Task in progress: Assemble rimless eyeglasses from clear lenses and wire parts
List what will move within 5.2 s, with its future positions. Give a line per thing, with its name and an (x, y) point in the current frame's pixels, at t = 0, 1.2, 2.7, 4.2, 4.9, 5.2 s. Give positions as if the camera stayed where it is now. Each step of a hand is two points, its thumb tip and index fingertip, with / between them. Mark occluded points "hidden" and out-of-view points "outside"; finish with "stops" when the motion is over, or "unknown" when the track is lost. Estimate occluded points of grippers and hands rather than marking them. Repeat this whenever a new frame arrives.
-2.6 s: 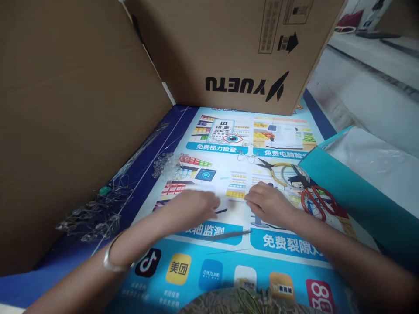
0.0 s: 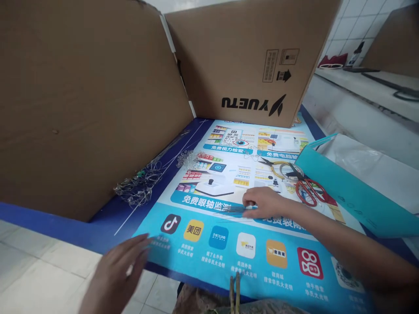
thin silver wire: hidden (244, 196) (239, 180) (244, 172) stops
left hand: (160, 249)/(170, 232) (237, 189)/(240, 194) (228, 183)/(233, 186) (244, 170)/(243, 172) (244, 170)/(243, 172) (240, 171)/(239, 172)
right hand: (246, 216)/(248, 207) (255, 197)/(255, 200) (248, 182)/(246, 186) (246, 170)/(247, 172) (246, 170)/(247, 171) (246, 174)/(247, 172)

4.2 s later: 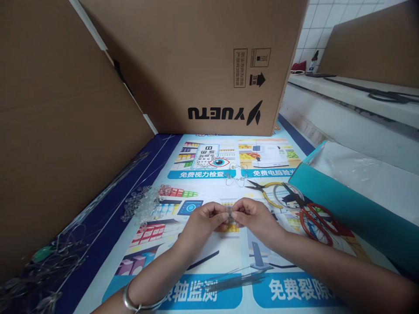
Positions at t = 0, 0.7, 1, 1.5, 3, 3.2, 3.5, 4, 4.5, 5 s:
thin silver wire: (230, 215) (230, 213) (228, 212) (225, 207) (227, 209) stops
thin silver wire: hidden hidden hidden hidden hidden hidden hidden (239, 269) (238, 257) (228, 255)
left hand: (230, 214)/(229, 215) (229, 212)/(229, 215) (224, 212)/(223, 211) (218, 207)/(217, 201) unknown
right hand: (232, 214)/(234, 214) (233, 213)/(235, 212) (234, 218)/(234, 212) (246, 282)/(245, 275) (246, 287)/(248, 278) (247, 287)/(249, 279) (249, 289)/(251, 281) (246, 276)/(249, 272) (251, 263)/(250, 258) (241, 253)/(244, 258)

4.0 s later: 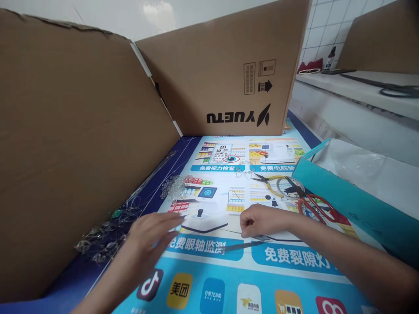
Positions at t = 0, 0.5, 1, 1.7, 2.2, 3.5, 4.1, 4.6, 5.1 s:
thin silver wire: (241, 233) (241, 226) (233, 224) (237, 214) (240, 211) (241, 209) (240, 207) (240, 205) (238, 203)
left hand: (174, 234)/(182, 222) (228, 226)/(227, 232) (217, 229)/(214, 235) (229, 214)/(230, 217) (231, 217)/(235, 220) (234, 217)/(240, 214) (231, 214)/(238, 212) (227, 213)/(235, 212) (226, 209)/(234, 208)
right hand: (246, 237)/(248, 236) (250, 230)/(251, 228) (243, 222)/(245, 228) (246, 220)/(242, 225) (251, 220)/(245, 224) (249, 215)/(245, 217) (250, 212)/(244, 213) (249, 210)/(243, 212) (247, 209)/(242, 210)

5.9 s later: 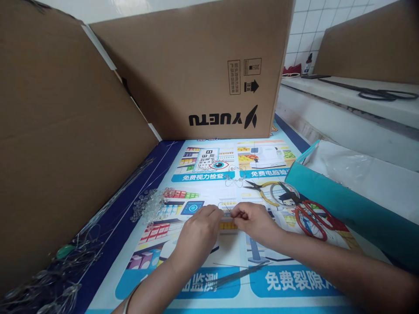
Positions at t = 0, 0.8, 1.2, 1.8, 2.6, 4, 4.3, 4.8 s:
left hand: (216, 217)/(223, 219) (216, 212)/(223, 214) (218, 211)/(225, 214) (224, 212)/(225, 214) (228, 212)/(227, 215) stops
right hand: (239, 221)/(233, 221) (236, 217)/(233, 218) (236, 216)/(233, 215) (234, 213)/(235, 212) stops

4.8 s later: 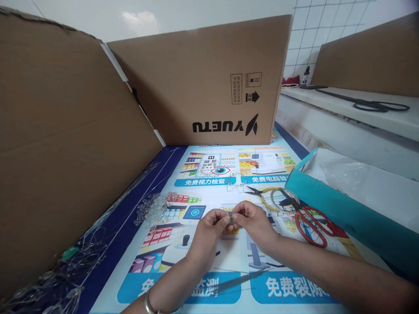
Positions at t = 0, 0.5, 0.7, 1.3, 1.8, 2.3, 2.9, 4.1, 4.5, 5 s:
thin silver wire: (232, 217) (232, 218) (231, 218) (232, 218) (231, 219) (219, 214) (218, 213) (215, 212) hidden hidden
thin silver wire: hidden hidden hidden hidden hidden hidden hidden hidden (222, 210) (231, 221)
left hand: (230, 216)/(230, 218) (230, 217)/(230, 220) (230, 216)/(230, 220) (230, 217)/(230, 221) (230, 217)/(228, 220) (214, 213)/(215, 215) (211, 208)/(212, 209) (206, 206)/(207, 208) (206, 205)/(208, 209) (226, 219)/(228, 224)
right hand: (233, 215)/(235, 214) (234, 216)/(236, 215) (234, 216)/(236, 215) (233, 217)/(236, 216) (233, 217)/(235, 216) (234, 273)/(232, 253) (245, 290)/(249, 272) (230, 217)/(228, 213) (236, 213)/(237, 208) (241, 222)/(240, 221)

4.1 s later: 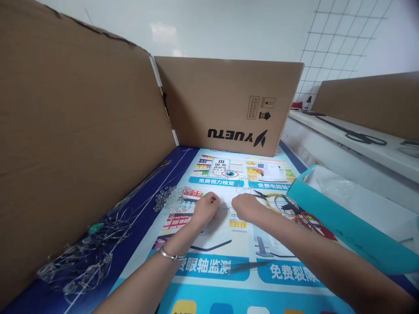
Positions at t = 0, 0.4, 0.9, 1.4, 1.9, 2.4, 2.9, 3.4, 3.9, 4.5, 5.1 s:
thin silver wire: hidden (232, 207) (243, 215) (240, 214) (241, 217) (241, 217) (239, 216) stops
left hand: (220, 202)/(221, 203) (222, 200)/(223, 203) (241, 212)/(241, 216) (237, 215)/(239, 219) (232, 221)/(238, 220) (231, 221)/(236, 222) (232, 217)/(237, 222) (234, 216)/(239, 218) (239, 214)/(239, 217) (240, 212)/(239, 214) (241, 211)/(240, 214)
right hand: (240, 214)/(237, 210) (245, 211)/(245, 207) (251, 218)/(249, 217) (245, 215)/(243, 216) (247, 219)/(243, 222) (247, 219)/(242, 222) (246, 222)/(239, 222) (244, 219)/(242, 220) (244, 214)/(242, 215) stops

